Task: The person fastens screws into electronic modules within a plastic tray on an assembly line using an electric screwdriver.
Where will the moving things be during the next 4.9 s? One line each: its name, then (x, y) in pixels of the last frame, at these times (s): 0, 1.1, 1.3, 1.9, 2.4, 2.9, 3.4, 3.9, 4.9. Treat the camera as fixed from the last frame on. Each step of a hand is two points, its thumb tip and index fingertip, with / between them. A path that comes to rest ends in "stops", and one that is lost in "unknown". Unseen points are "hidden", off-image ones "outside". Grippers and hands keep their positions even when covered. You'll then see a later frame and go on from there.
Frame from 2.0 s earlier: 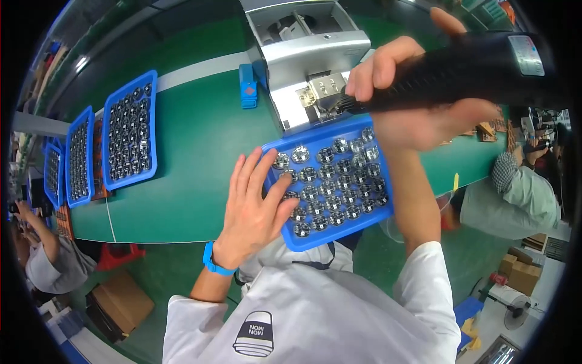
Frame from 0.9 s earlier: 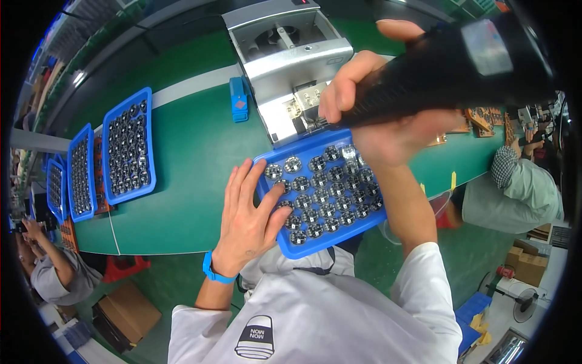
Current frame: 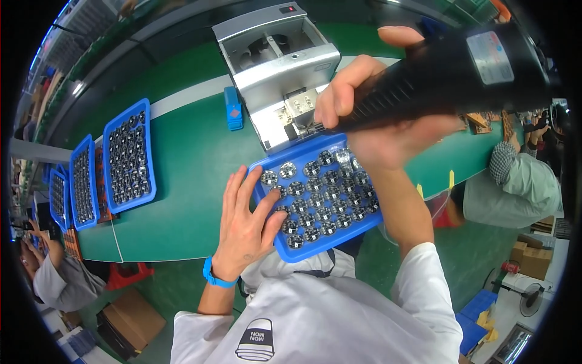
black electric screwdriver: (441, 80) (448, 160) (439, 159) (416, 186) (393, 206) (419, 174) (430, 52) (419, 38) (423, 72)
right hand: (472, 136)/(359, 19) (471, 166)/(398, 102) (467, 183)/(421, 101) (369, 200)/(397, 141) (351, 215)/(379, 171) (421, 201)/(420, 138) (451, 42)/(420, 35) (439, 24)/(409, 28) (458, 127)/(367, 8)

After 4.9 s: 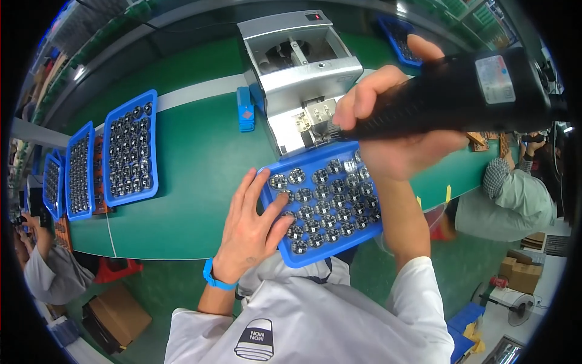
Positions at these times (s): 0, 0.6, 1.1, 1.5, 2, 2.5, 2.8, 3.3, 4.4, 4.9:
black electric screwdriver: (446, 98) (453, 105) (432, 81) (391, 165) (370, 165) (359, 205) (402, 135) (420, 103) (387, 122) (371, 128)
right hand: (474, 151)/(398, 30) (476, 158)/(400, 33) (446, 139)/(358, 45) (424, 203)/(331, 107) (380, 208)/(299, 119) (325, 209)/(273, 152) (472, 176)/(408, 59) (505, 150)/(398, 35) (401, 161)/(315, 93) (370, 181)/(305, 122)

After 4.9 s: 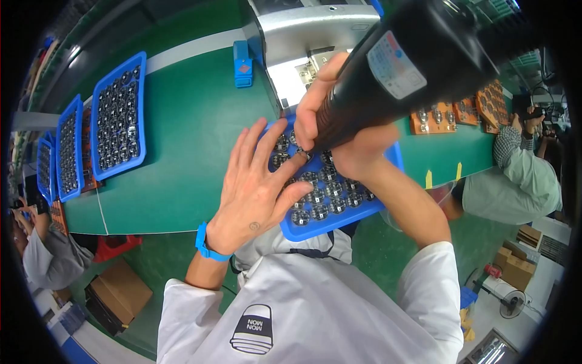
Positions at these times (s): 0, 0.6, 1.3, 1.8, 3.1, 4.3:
black electric screwdriver: (396, 77) (469, 54) (454, 35) (423, 96) (464, 90) (476, 50)
left hand: (306, 187)/(299, 159) (305, 186)/(298, 160) (302, 186)/(298, 161) (298, 181)/(299, 160) (302, 187)/(297, 160) (333, 184)/(320, 142)
right hand: (399, 139)/(311, 71) (531, 116)/(397, 45) (511, 112)/outside (450, 139)/(312, 60) (535, 131)/outside (518, 145)/outside

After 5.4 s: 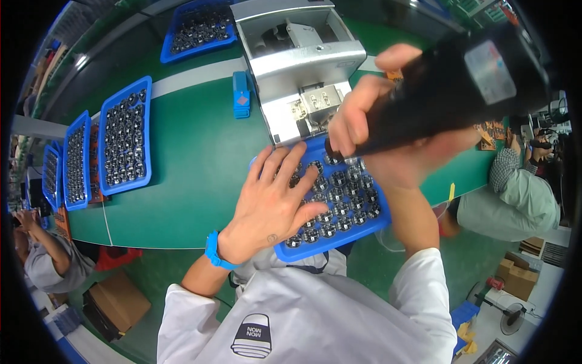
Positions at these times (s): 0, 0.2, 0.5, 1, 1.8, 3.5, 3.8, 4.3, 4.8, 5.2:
black electric screwdriver: (441, 94) (416, 109) (406, 108) (401, 117) (390, 108) (425, 131) (422, 132) (411, 139) (415, 139) (406, 174)
left hand: (323, 209)/(310, 172) (322, 208)/(310, 171) (322, 207)/(311, 171) (322, 206)/(312, 169) (323, 205)/(314, 168) (317, 200)/(311, 168) stops
right hand: (491, 144)/(356, 50) (440, 136)/(344, 79) (424, 144)/(339, 83) (420, 145)/(329, 86) (417, 152)/(327, 73) (460, 164)/(359, 94) (449, 157)/(346, 98) (432, 178)/(337, 108) (435, 173)/(340, 103) (402, 205)/(329, 139)

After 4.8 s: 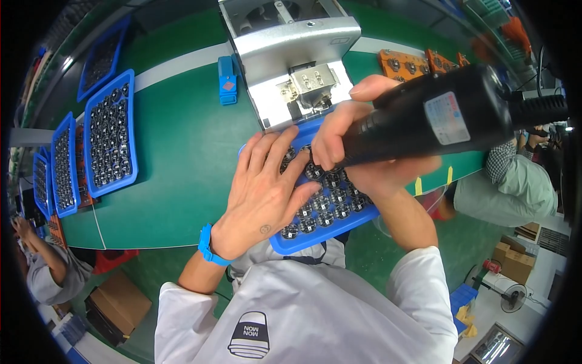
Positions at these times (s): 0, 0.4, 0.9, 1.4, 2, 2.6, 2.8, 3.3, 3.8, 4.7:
black electric screwdriver: (423, 118) (415, 156) (438, 108) (477, 68) (454, 52) (428, 107) (420, 112) (451, 97) (474, 69) (491, 76)
left hand: (312, 187)/(306, 154) (312, 186)/(308, 152) (312, 186)/(306, 151) (314, 189)/(300, 150) (316, 201)/(308, 176) (320, 203)/(312, 175) (318, 202)/(311, 173) (316, 200)/(311, 171) unknown
right hand: (447, 155)/(337, 80) (413, 191)/(327, 120) (474, 138)/(356, 40) (508, 151)/(363, 57) (483, 125)/(349, 24) (449, 137)/(339, 81) (437, 147)/(337, 95) (493, 145)/(351, 37) (502, 150)/(362, 12) (522, 150)/outside

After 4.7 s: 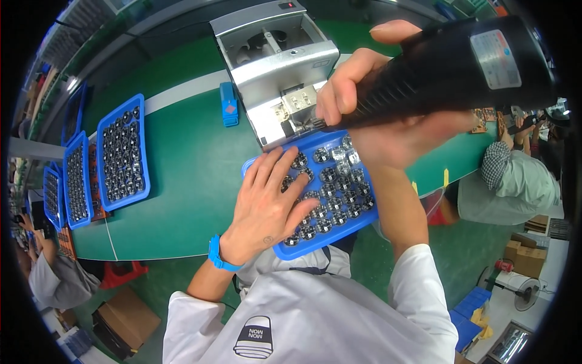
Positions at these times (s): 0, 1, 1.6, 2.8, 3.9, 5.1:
black electric screwdriver: (446, 75) (448, 76) (435, 58) (439, 85) (431, 75) (420, 76)
left hand: (313, 204)/(303, 179) (309, 204)/(305, 179) (329, 236)/(333, 216) (380, 234)/(380, 222) (324, 215)/(340, 197) (287, 169)/(288, 160)
right hand: (486, 135)/(359, 19) (486, 128)/(359, 28) (472, 80)/(408, 19) (428, 118)/(428, 64) (457, 117)/(416, 27) (457, 130)/(343, 21)

